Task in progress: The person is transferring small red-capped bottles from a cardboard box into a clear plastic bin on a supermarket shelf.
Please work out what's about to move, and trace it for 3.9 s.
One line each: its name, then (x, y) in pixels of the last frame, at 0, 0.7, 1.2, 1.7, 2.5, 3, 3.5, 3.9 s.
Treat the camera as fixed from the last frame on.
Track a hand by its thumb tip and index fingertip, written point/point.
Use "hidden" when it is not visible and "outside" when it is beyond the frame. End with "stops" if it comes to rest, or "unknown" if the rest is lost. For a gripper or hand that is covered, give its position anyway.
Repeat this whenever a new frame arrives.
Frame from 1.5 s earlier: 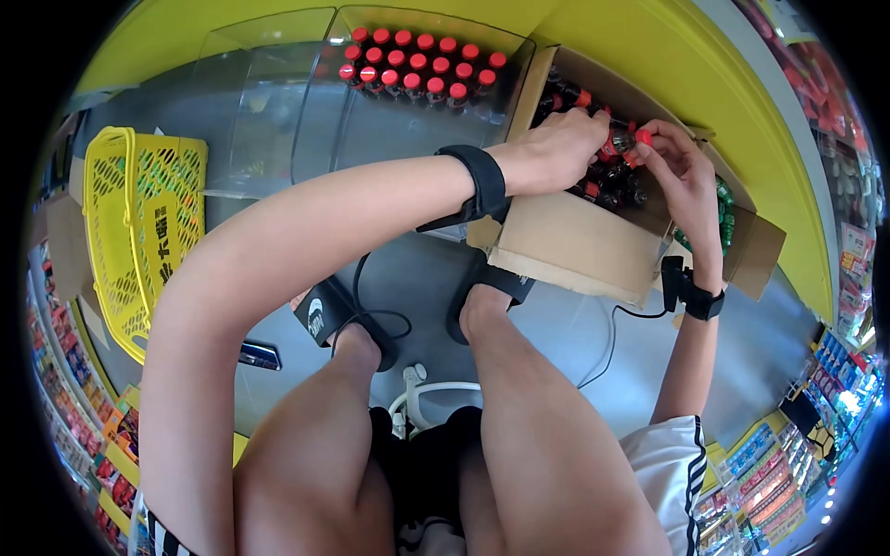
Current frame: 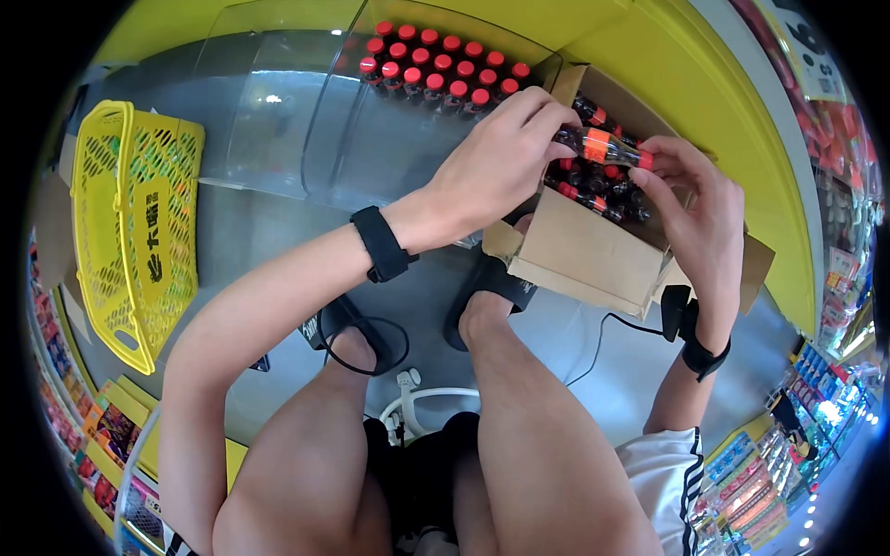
small red-capped cola bottle: (601, 146) (502, 127) (500, 120) (505, 119) (504, 108) stops
left hand: (559, 148)/(571, 121) (485, 137)/(490, 115) (479, 143)/(477, 126) (491, 156)/(492, 133) (492, 147)/(499, 119) (491, 153)/(497, 121) (489, 151)/(495, 123) (488, 154)/(495, 132)
right hand: (638, 169)/(643, 143) (516, 125)/(530, 114) (510, 114)/(521, 107) (512, 113)/(526, 104) (511, 108)/(518, 90) (509, 110)/(512, 92) (508, 106)/(509, 91) (506, 102)/(511, 91)

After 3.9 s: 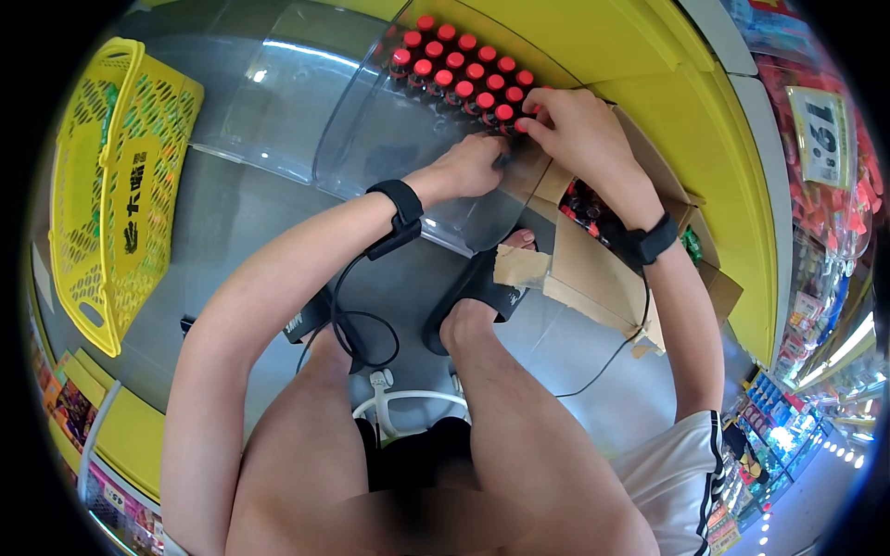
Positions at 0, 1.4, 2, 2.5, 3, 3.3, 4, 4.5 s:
cardboard box of cola bottles: (606, 215) (625, 207) (643, 228) (642, 226) (650, 250) (648, 241) (647, 236) (646, 233)
cardboard box of green bottles: (698, 257) (698, 257) (698, 257) (698, 257) (698, 257) (691, 284) (679, 300) (657, 309)
left hand: (496, 169)/(505, 148) (565, 224)/(587, 172) (600, 244)/(618, 199) (596, 246)/(612, 196) (602, 256)/(639, 209) (599, 249)/(602, 231) stops
right hand: (533, 125)/(538, 115) (619, 265)/(623, 263) (637, 279)/(641, 278) (641, 279)/(641, 278) (680, 313)/(713, 293) (667, 318)/(678, 299) (658, 308)/(667, 313) (667, 290)/(668, 292)

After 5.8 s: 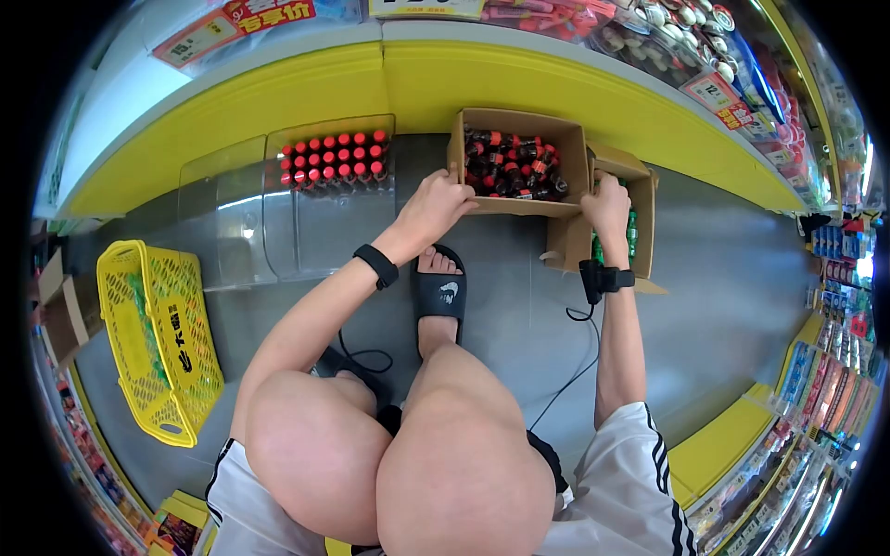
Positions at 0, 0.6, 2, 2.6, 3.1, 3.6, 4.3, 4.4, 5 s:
small red-capped cola bottle: hidden hidden hidden hidden hidden hidden (553, 146) (544, 151) (418, 155)
cardboard box of green bottles: (609, 222) (607, 214) (611, 198) stops
left hand: (475, 198)/(468, 193) (473, 198)/(467, 192) (470, 155)/(473, 147) (516, 153)/(522, 147) (533, 169)/(531, 156) (536, 183)/(532, 157) (527, 152)/(530, 143) (521, 155)/(522, 146) (390, 181)/(393, 165)
right hand: (589, 181)/(595, 178) (593, 152)/(596, 155) (507, 139)/(504, 124) (559, 158)/(547, 148) (557, 147)/(543, 140) (549, 141)/(550, 144) (565, 149)/(560, 139) (566, 149)/(558, 138) (435, 149)/(431, 130)

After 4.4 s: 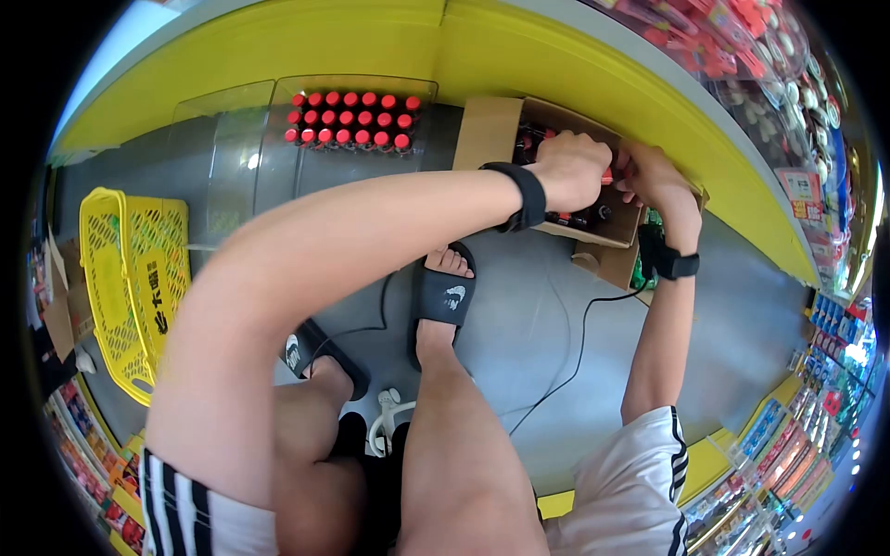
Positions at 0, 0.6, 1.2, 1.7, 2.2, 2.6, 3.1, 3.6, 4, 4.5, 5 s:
small red-capped cola bottle: (605, 177) (456, 155) (308, 167) (302, 161) (301, 163) (301, 159) stops
left hand: (581, 177)/(584, 166) (419, 176)/(428, 157) (323, 182)/(315, 160) (331, 183)/(315, 168) (333, 172)/(325, 163) (334, 165)/(324, 154) (335, 164)/(328, 152) (329, 167)/(317, 150) (331, 169)/(316, 152) (335, 161)/(328, 148) (336, 169)/(327, 154)
right hand: (626, 179)/(622, 165) (489, 154)/(491, 129) (310, 160)/(313, 151) (298, 159)/(296, 146) (287, 156)/(292, 147) (293, 153)/(296, 139) (291, 150)/(294, 137) stops

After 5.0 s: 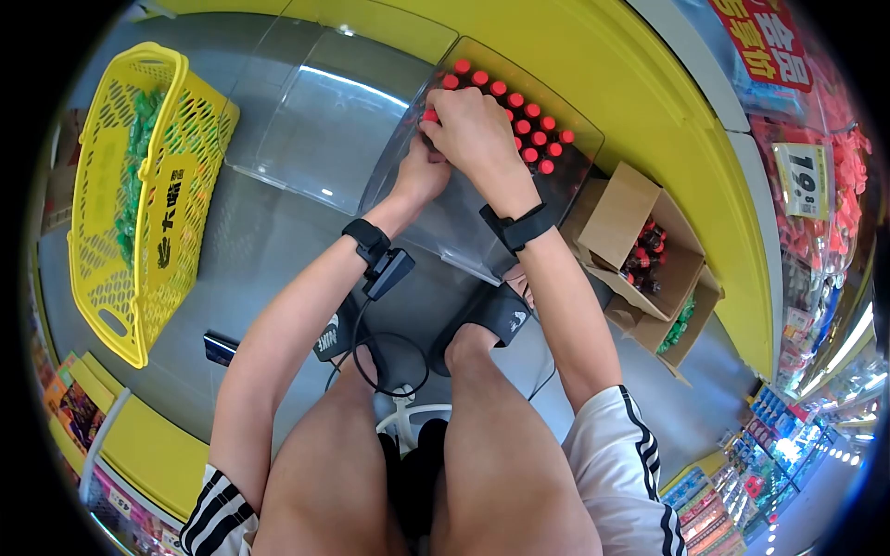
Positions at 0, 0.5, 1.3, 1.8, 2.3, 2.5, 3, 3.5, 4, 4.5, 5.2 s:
small red-capped cola bottle: hidden hidden hidden hidden hidden hidden hidden (663, 255) (674, 244) (642, 213) (477, 155)
left hand: (450, 158)/(438, 137) (565, 224)/(559, 209) (659, 256)/(657, 251) (646, 246)/(655, 238) (640, 241)/(644, 238) (638, 247)/(641, 242) (660, 245)/(658, 246) (651, 247)/(655, 247) (653, 243)/(657, 235) (596, 215)/(609, 194) (457, 174)/(459, 152)
right hand: (428, 120)/(439, 108) (563, 171)/(564, 167) (669, 250)/(666, 237) (665, 255)/(667, 243) (667, 249)/(666, 240) (665, 250)/(664, 240) (661, 254)/(664, 242) (664, 254)/(663, 240) (673, 249)/(678, 233) (660, 216)/(667, 196) (482, 152)/(485, 139)

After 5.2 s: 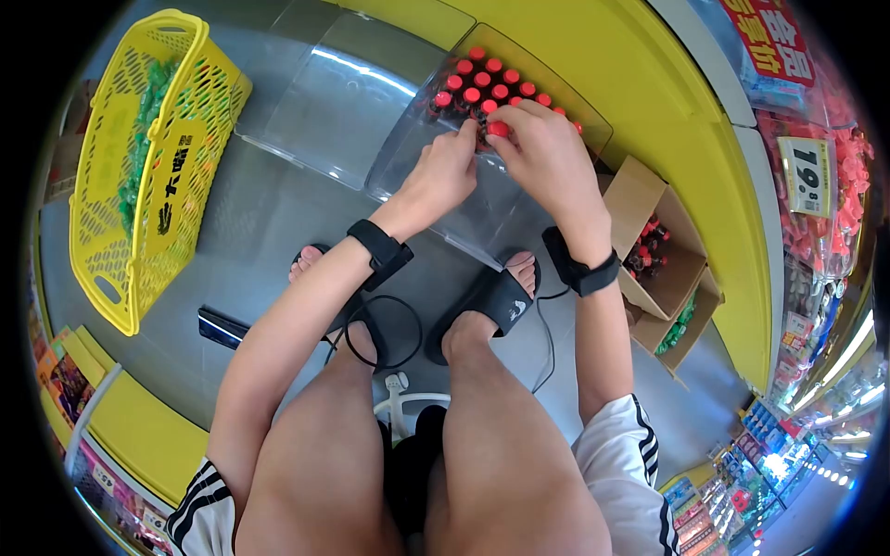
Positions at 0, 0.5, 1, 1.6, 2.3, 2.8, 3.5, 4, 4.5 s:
small red-capped cola bottle: (489, 135) (465, 125) (455, 117) (455, 118) (457, 116) (468, 116) stops
left hand: (467, 154)/(471, 133) (446, 155)/(451, 138) (445, 151)/(452, 137) (443, 156)/(450, 135) (450, 157)/(450, 136) (540, 173)/(536, 158) (674, 237)/(677, 232) (650, 222)/(646, 220) (648, 225)/(645, 220)
right hand: (494, 131)/(499, 119) (475, 118)/(476, 108) (464, 113)/(465, 99) (463, 110)/(463, 94) (464, 111)/(469, 99) (564, 145)/(573, 143) (675, 246)/(677, 237) (658, 233)/(660, 223) (649, 235)/(652, 223)

